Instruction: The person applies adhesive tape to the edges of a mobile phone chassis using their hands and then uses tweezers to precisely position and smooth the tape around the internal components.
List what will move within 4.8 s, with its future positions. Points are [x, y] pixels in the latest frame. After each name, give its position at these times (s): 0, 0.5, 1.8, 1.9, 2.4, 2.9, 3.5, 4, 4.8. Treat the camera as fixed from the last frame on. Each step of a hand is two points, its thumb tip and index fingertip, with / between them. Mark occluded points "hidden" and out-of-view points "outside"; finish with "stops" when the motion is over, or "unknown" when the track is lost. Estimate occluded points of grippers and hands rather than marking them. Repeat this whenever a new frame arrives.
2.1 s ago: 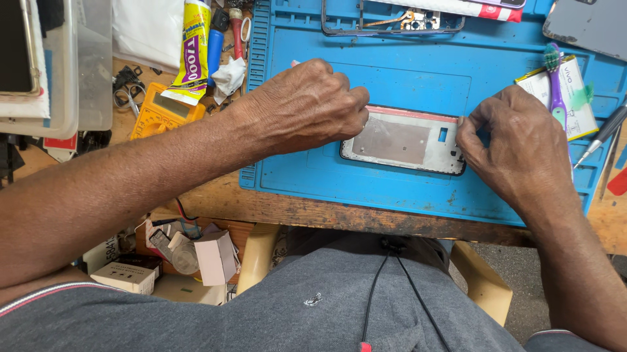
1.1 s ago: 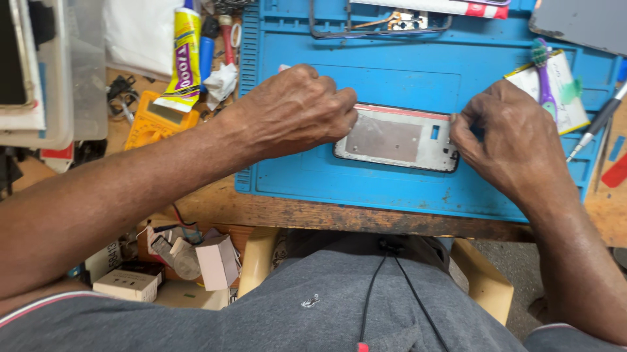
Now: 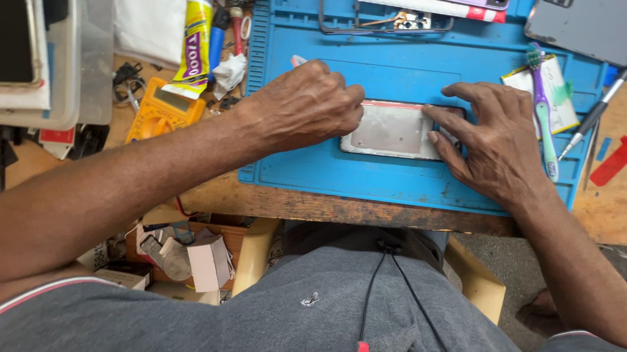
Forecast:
roll of thin red adhesive tape: [312, 75] [311, 65] [356, 86] [355, 88] hidden hidden hidden [292, 60] hidden
left hand: [340, 105]/[323, 103] [342, 92]/[333, 91] [334, 81]/[319, 81] [330, 83]/[316, 84] [323, 94]/[313, 94] [323, 93]/[313, 95] [322, 96]/[310, 96] [321, 96]/[312, 94] [328, 80]/[314, 82]
right hand: [433, 137]/[427, 112] [411, 144]/[413, 105] [418, 136]/[417, 103] [416, 138]/[413, 103] [414, 138]/[404, 103] [416, 136]/[397, 103] [405, 133]/[367, 98] [403, 135]/[360, 100] [398, 151]/[375, 95]

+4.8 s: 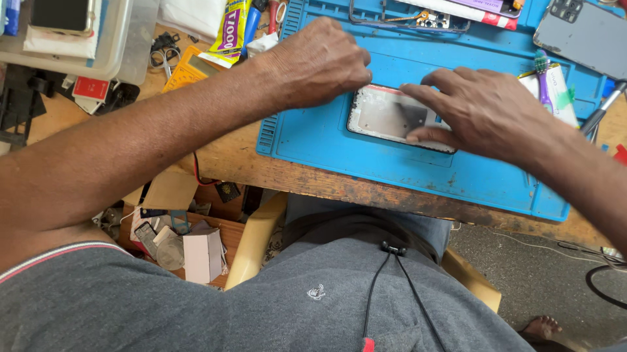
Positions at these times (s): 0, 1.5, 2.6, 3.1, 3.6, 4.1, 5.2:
phone chassis: [403, 118] [403, 118] [427, 122] [429, 120] stops
left hand: [354, 72]/[340, 73] [382, 94]/[383, 87] [379, 101]/[380, 96] [375, 107]/[381, 94] [375, 103]/[379, 96] [374, 105]/[379, 98] [376, 94]/[377, 89]
right hand: [414, 145]/[397, 89] [515, 152]/[518, 140] [490, 125]/[478, 97] [462, 108]/[460, 96] [476, 110]/[466, 96] [459, 109]/[451, 99] [524, 133]/[524, 125]

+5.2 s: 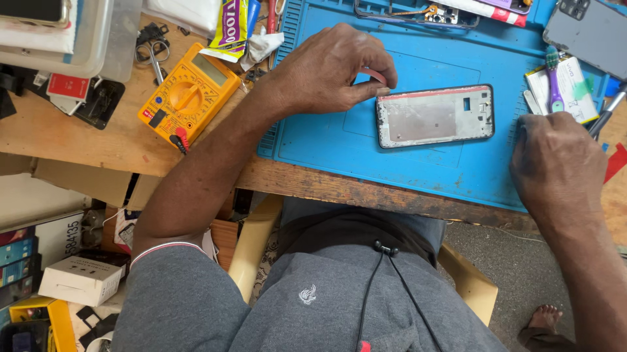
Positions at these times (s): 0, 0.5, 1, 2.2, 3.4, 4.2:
roll of thin red adhesive tape: [366, 78] [368, 82] [370, 86] [379, 88] stops
small metal blade: hidden hidden [404, 105] [396, 99] stops
right hand: [530, 133]/[529, 125] [479, 118]/[480, 109] [413, 104]/[415, 93] [394, 101]/[392, 95] stops

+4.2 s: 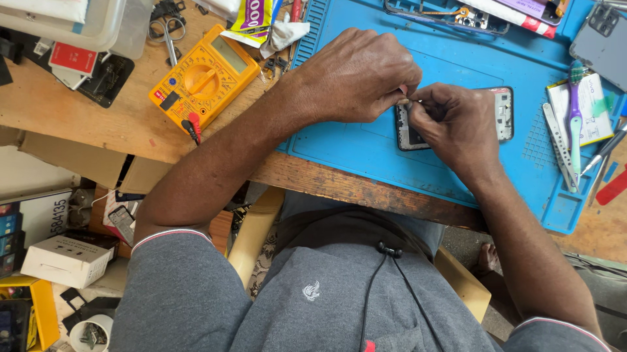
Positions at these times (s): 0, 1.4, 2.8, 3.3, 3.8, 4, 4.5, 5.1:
roll of thin red adhesive tape: [400, 90] [407, 78] [420, 129] [396, 127] [374, 118] [374, 114] [381, 116] [377, 124]
small metal blade: [414, 101] [535, 170] stops
left hand: [403, 93]/[399, 89] [417, 64]/[429, 55] [432, 138]/[449, 128] [395, 117]/[406, 121] [368, 111]/[371, 113] [347, 106]/[363, 107] [355, 105]/[370, 104] [361, 112]/[370, 115]
right hand: [415, 103]/[413, 98] [501, 133]/[520, 92] [469, 131]/[463, 135] [483, 138]/[483, 144] [496, 141]/[498, 145] [498, 141]/[500, 145] [457, 153]/[459, 154] [488, 142]/[490, 146]

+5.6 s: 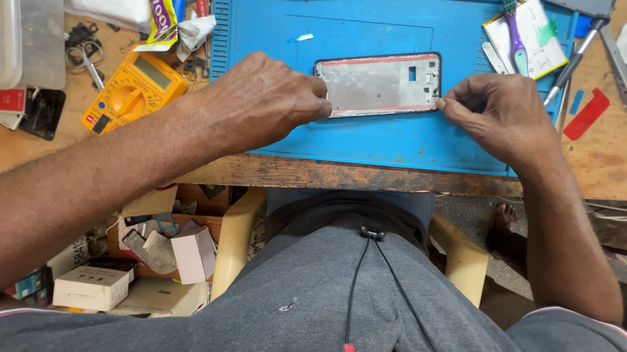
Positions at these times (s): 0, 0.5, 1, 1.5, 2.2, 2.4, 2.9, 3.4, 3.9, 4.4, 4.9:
roll of thin red adhesive tape: [325, 110] [331, 117] [326, 116] [321, 118] [255, 119] [251, 126] [259, 139] [255, 126] [260, 107] [258, 95] [306, 104]
left hand: [302, 102]/[313, 107] [308, 103]/[300, 112] [301, 120]/[294, 118] [292, 114]/[321, 117] [288, 117]/[307, 112] [284, 119]/[302, 117] [292, 123]/[302, 126] [280, 111]/[305, 103] [272, 102]/[296, 92] [280, 94]/[280, 82] [304, 97]/[312, 79]
right hand: [444, 104]/[452, 106] [439, 115]/[450, 110] [447, 108]/[460, 106] [458, 123]/[469, 125] [444, 134]/[459, 129] [447, 123]/[455, 117] [441, 111]/[435, 99] [446, 112]/[438, 110] [442, 119]/[430, 117] [441, 132]/[433, 123] [343, 114]/[331, 103]

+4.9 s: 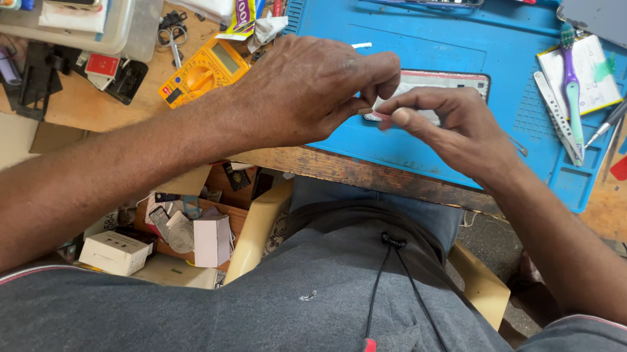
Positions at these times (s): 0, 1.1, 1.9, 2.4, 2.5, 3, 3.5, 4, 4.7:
roll of thin red adhesive tape: [364, 106] [360, 99] [367, 101] [368, 114] [370, 115] [371, 118] [371, 117] [372, 121] [377, 124]
left hand: [366, 98]/[379, 82] [360, 98]/[366, 93] [361, 101]/[373, 100] [357, 100]/[365, 110] [354, 100]/[362, 112] [351, 101]/[359, 114] [355, 97]/[366, 111] [358, 104]/[350, 115] [358, 104]/[347, 114]
right hand: [397, 120]/[386, 109] [473, 132]/[473, 123] [495, 123]/[495, 106] [485, 131]/[487, 109] [486, 131]/[488, 108] [485, 127]/[482, 115] [484, 128]/[494, 129] [481, 130]/[493, 122] [486, 135]/[496, 127]

